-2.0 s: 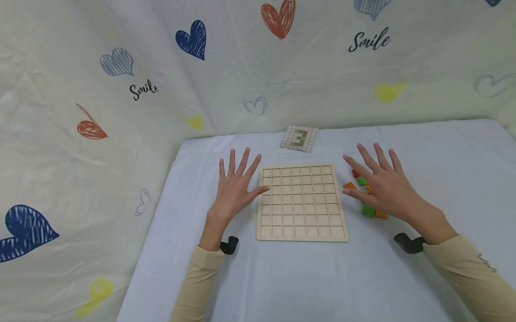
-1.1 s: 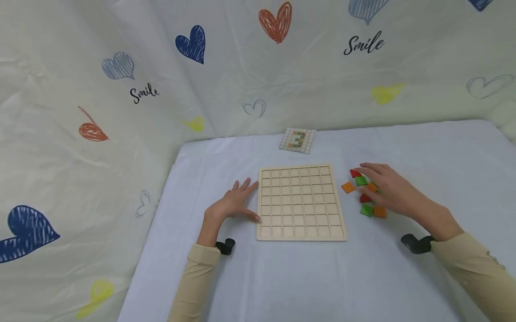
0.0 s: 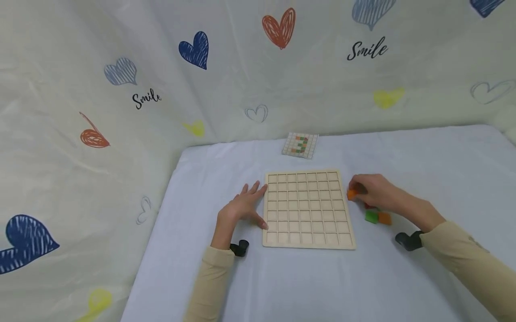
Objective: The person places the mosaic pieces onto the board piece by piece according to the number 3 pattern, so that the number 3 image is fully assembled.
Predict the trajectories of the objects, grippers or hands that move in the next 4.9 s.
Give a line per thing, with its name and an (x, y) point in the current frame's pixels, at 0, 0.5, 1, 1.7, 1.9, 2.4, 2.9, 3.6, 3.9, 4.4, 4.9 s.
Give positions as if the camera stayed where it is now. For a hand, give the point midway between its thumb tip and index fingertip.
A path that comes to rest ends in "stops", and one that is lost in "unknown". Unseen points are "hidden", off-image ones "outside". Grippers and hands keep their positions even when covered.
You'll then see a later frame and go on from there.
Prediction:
orange square mosaic tile: (352, 194) (351, 192) (334, 186) (310, 185) (305, 185) (293, 186) stops
right hand: (359, 196) (356, 192) (342, 186) (318, 185) (313, 184) (301, 186) (300, 187) (301, 186) (308, 185) (332, 183) (359, 183)

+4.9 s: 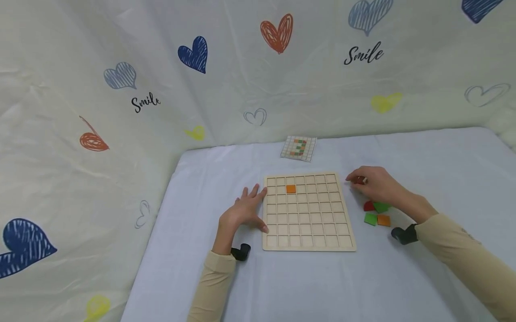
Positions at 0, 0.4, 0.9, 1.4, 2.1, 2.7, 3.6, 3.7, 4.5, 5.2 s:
green square mosaic tile: (363, 189) (363, 189) (362, 191) (362, 191) (343, 185) (322, 186) (303, 187) stops
right hand: (357, 185) (366, 190) (368, 191) (367, 192) (351, 183) (332, 185) (312, 187) (310, 187) (308, 189) (331, 182)

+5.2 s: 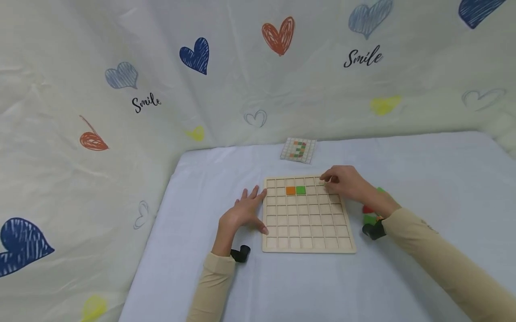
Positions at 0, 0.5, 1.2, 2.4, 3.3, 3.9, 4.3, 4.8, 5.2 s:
red quarter-circle mosaic tile: (354, 180) (354, 179) (351, 179) (315, 188) (310, 190) stops
right hand: (330, 183) (358, 182) (357, 182) (322, 187) (316, 188) (327, 187) (347, 189) (375, 192) (384, 194)

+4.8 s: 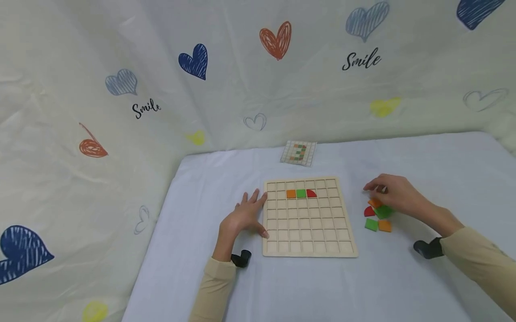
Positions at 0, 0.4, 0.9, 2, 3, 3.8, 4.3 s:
green square mosaic tile: (380, 195) (380, 195) (379, 194) (358, 196) (332, 198) (317, 201) (312, 201)
right hand: (376, 195) (385, 196) (384, 197) (367, 194) (341, 200) (325, 202) (322, 202)

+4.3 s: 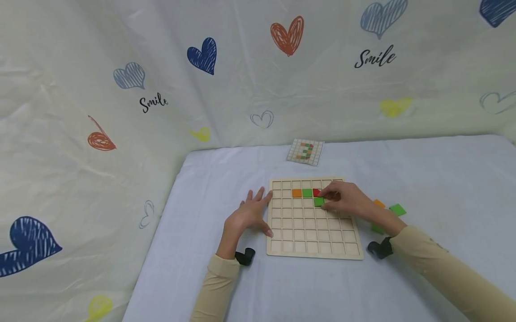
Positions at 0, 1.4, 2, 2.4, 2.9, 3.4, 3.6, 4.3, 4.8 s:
orange square mosaic tile: (379, 204) (379, 204) (379, 204) (379, 204) (378, 205) (378, 204) (375, 204) (363, 204) (349, 206)
right hand: (328, 203) (352, 205) (377, 215) (390, 214) (386, 209) (385, 207) (381, 205) (372, 204) (358, 208)

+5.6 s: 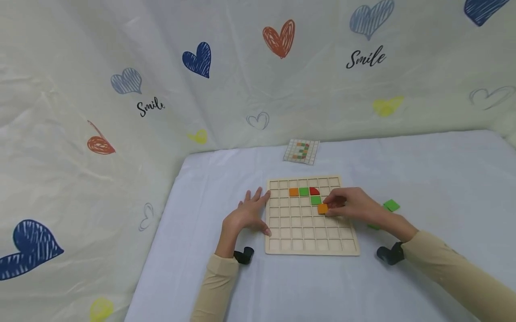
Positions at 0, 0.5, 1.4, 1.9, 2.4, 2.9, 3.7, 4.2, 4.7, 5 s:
red quarter-circle mosaic tile: hidden hidden hidden hidden (366, 211) (364, 210) (349, 210) (333, 216) (322, 219) (318, 220)
right hand: (332, 211) (327, 211) (334, 204) (364, 207) (372, 210) (372, 214) (356, 210) (340, 216) (329, 218) (326, 220)

